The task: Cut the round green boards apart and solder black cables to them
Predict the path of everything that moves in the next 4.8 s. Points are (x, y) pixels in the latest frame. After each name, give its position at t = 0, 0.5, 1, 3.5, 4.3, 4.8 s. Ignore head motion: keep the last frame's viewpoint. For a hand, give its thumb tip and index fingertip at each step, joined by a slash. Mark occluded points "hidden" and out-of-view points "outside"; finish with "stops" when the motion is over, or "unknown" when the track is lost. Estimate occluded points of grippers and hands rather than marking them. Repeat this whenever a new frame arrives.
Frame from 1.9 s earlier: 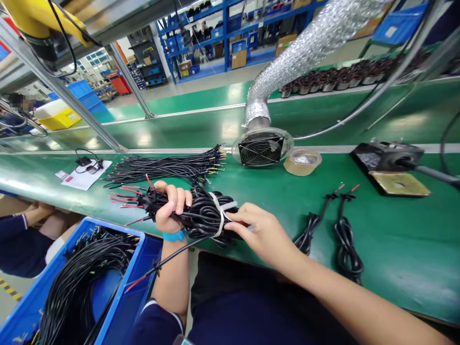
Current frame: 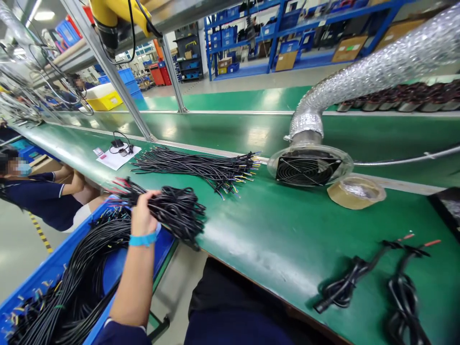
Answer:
bundle of black cables with red leads: (169, 209) (184, 187) (180, 188) (201, 186) stops
single coiled black cable: (346, 283) (346, 283) (337, 305) hidden hidden hidden
single coiled black cable: (404, 297) (404, 297) (398, 313) hidden hidden hidden
white tie strip: hidden hidden (432, 331) (267, 119) stops
left hand: (153, 191)/(155, 191) (195, 193)/(203, 186) (188, 208)/(175, 182) unknown

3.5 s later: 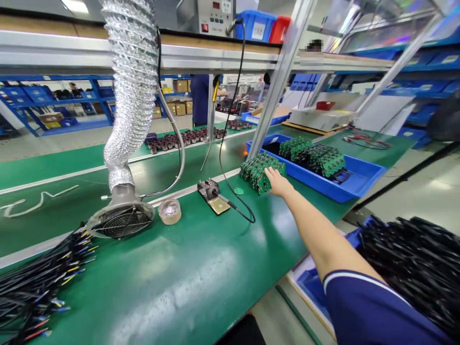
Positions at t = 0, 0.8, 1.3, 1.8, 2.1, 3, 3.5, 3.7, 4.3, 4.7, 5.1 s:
strip of round green boards: hidden (276, 183) (281, 263) (240, 285) (241, 284) (174, 271) (142, 264) (149, 248) (140, 250) stops
strip of round green boards: hidden (279, 181) (284, 251) (245, 269) (246, 269) (190, 314) (157, 283) (156, 257) (148, 260) stops
strip of round green boards: hidden hidden hidden hidden hidden (233, 310) (232, 282) (234, 276) outside (152, 293) (153, 288)
strip of round green boards: hidden hidden hidden hidden hidden (234, 291) (236, 265) (239, 260) (183, 340) (175, 333) (160, 306)
panel of round green boards: hidden (278, 187) (283, 273) (242, 300) (239, 289) stops
right hand: (265, 191)/(263, 170) (272, 183)/(271, 184) (291, 258)/(270, 249) (217, 258)/(220, 246) (224, 257)/(220, 235) (175, 279)/(178, 297) (228, 284)/(238, 256) (226, 280)/(240, 244) (178, 301)/(180, 315) (180, 301)/(173, 314) (228, 291)/(235, 267)

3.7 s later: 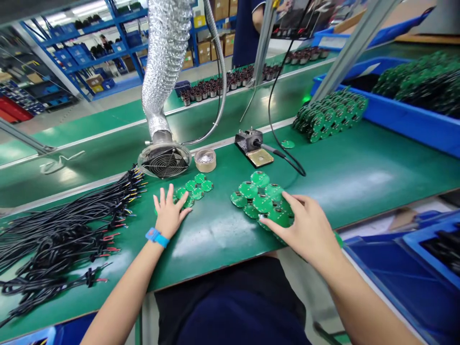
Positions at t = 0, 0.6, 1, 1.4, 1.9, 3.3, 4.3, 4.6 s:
strip of round green boards: (273, 213) (202, 249) (192, 216) (191, 214) (183, 206) stops
strip of round green boards: (282, 200) (220, 245) (212, 241) (197, 227) (189, 219) stops
strip of round green boards: hidden (271, 228) (271, 228) (271, 228) (280, 206) (200, 235) (196, 230) (197, 230)
strip of round green boards: hidden (278, 216) (278, 216) (278, 216) (286, 198) (234, 254) (196, 249) (193, 250)
roll of tan tape: (206, 160) (206, 160) (206, 160) (206, 160) (206, 160) (206, 160) (202, 163) (216, 159)
left hand: (190, 209)/(187, 194) (200, 215)/(206, 223) (205, 217)/(200, 214) (202, 243)/(198, 219) (204, 229)/(200, 213) (214, 243)/(205, 230) (180, 252)/(169, 226) (156, 219)/(142, 199)
right hand: (260, 219)/(281, 192) (214, 224)/(214, 235) (214, 225)/(208, 233) (260, 228)/(269, 212) (287, 215)/(295, 202) (233, 247)/(232, 248) (202, 170)/(202, 166) (212, 161)/(217, 161)

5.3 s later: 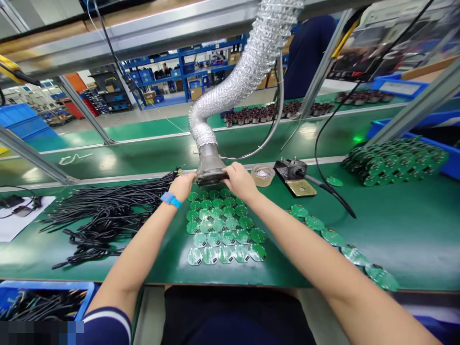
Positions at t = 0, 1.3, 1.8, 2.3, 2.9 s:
soldering iron: (318, 182) (364, 202) (368, 216) (381, 216) (442, 250)
left hand: (192, 184)/(197, 181) (189, 183)/(191, 178) (162, 193)/(166, 188) (177, 214)/(179, 210) (210, 259)/(207, 232)
right hand: (226, 181)/(224, 177) (374, 202)/(367, 208) (381, 215)/(379, 228) (401, 221)/(394, 228) outside

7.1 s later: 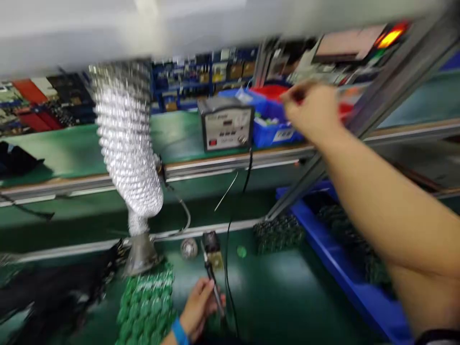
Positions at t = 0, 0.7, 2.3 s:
right hand: (282, 102)/(282, 108) (239, 287)/(218, 281) (222, 304)/(226, 301)

